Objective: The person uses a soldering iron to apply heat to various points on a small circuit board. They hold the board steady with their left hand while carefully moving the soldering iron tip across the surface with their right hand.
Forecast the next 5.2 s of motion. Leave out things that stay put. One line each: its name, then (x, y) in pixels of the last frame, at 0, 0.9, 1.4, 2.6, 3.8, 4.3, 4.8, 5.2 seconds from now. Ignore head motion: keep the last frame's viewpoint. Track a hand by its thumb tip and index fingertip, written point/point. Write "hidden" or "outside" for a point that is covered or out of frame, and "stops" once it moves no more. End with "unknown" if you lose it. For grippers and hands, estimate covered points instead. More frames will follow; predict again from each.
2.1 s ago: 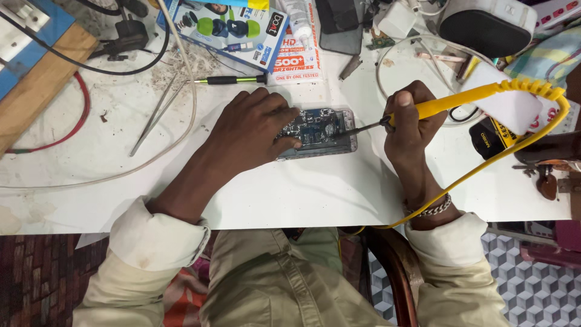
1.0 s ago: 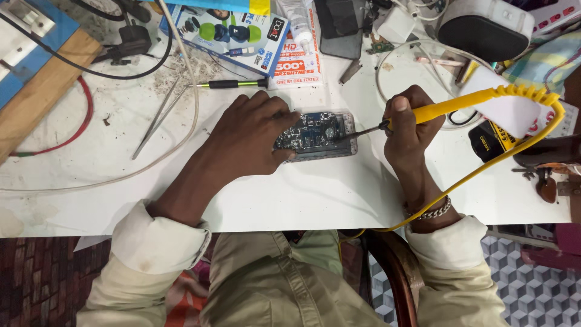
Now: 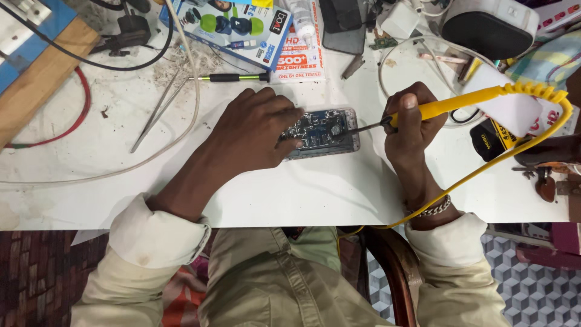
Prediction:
yellow soldering iron: (429, 110) (431, 109) (431, 110) (431, 109) (428, 97) stops
right hand: (413, 96)/(397, 114) (412, 96)/(399, 116) (411, 96)/(399, 116) (414, 93)/(402, 111) (405, 81)/(396, 104) (412, 83)/(399, 106) (409, 86)/(398, 108) (410, 81)/(400, 98)

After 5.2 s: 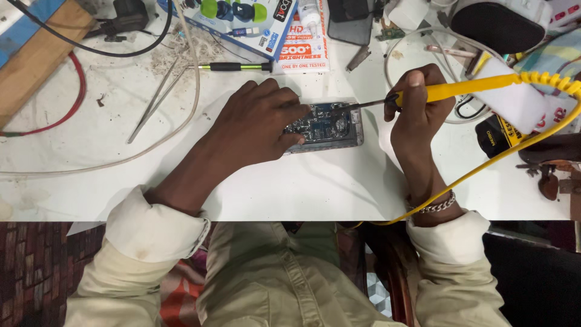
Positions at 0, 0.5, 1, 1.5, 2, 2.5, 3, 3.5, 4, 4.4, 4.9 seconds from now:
yellow soldering iron: (436, 93) (434, 92) (441, 92) (440, 94) (441, 93) (441, 106) (441, 103) stops
left hand: (298, 142)/(304, 116) (298, 144)/(303, 117) (297, 144)/(303, 115) (298, 144)/(302, 115) (296, 142)/(303, 111) (294, 149)/(302, 123) (299, 147)/(302, 116) (295, 159)/(307, 109) (296, 150)/(307, 108) (298, 147)/(304, 109) (298, 146)/(306, 110)
right hand: (417, 73)/(405, 91) (412, 76)/(402, 90) (423, 74)/(409, 90) (421, 78)/(409, 92) (422, 75)/(410, 93) (422, 89)/(412, 104) (424, 84)/(410, 100) (418, 79)/(407, 98) stops

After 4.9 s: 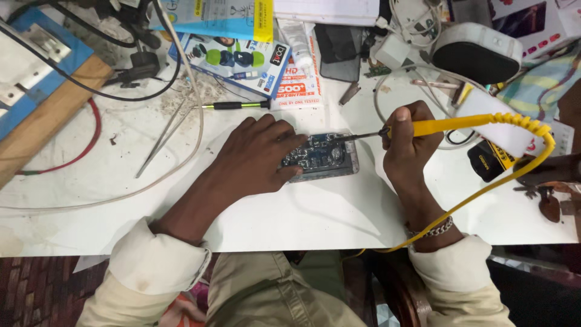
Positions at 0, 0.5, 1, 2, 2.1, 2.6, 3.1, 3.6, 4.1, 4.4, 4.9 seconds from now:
yellow soldering iron: (423, 127) (421, 128) (445, 111) (439, 117) (439, 116) (425, 104) (424, 106) (419, 110) stops
right hand: (403, 108)/(396, 128) (399, 109)/(394, 127) (438, 90)/(419, 115) (420, 99)/(410, 120) (419, 100)/(409, 122) (414, 89)/(400, 112) (411, 89)/(393, 113) (408, 94)/(387, 115) (410, 94)/(388, 115) (409, 93)/(388, 113) (404, 93)/(386, 116)

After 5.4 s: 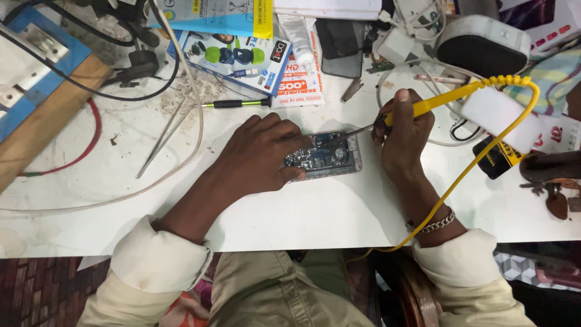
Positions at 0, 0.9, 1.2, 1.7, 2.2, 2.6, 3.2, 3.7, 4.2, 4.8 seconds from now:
left hand: (299, 179)/(307, 145) (301, 181)/(307, 144) (301, 186)/(306, 139) (295, 179)/(292, 139) (293, 179)/(293, 139) (293, 178)/(293, 140) (292, 178)/(293, 141) (292, 178)/(293, 141) (291, 185)/(296, 147) (294, 186)/(298, 148)
right hand: (405, 90)/(387, 113) (404, 91)/(386, 114) (407, 90)/(389, 113) (405, 92)/(387, 114) (408, 91)/(388, 114) (408, 92)/(390, 112) (403, 93)/(386, 114) (400, 93)/(382, 114) (402, 94)/(382, 113) (390, 95)/(378, 115)

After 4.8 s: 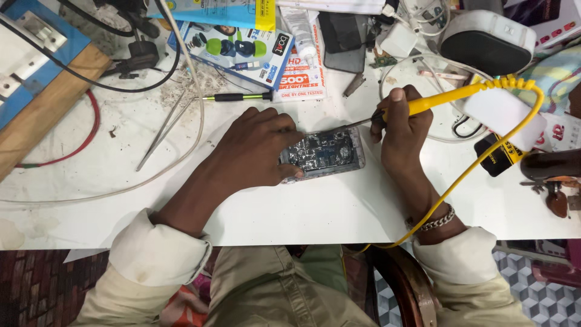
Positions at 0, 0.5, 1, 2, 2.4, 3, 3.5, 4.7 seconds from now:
yellow soldering iron: (418, 105) (421, 112) (429, 107) (433, 104) (426, 107) stops
right hand: (399, 89)/(385, 110) (402, 94)/(394, 114) (417, 86)/(396, 108) (422, 86)/(399, 105) (414, 88)/(392, 108) (406, 87)/(389, 110) stops

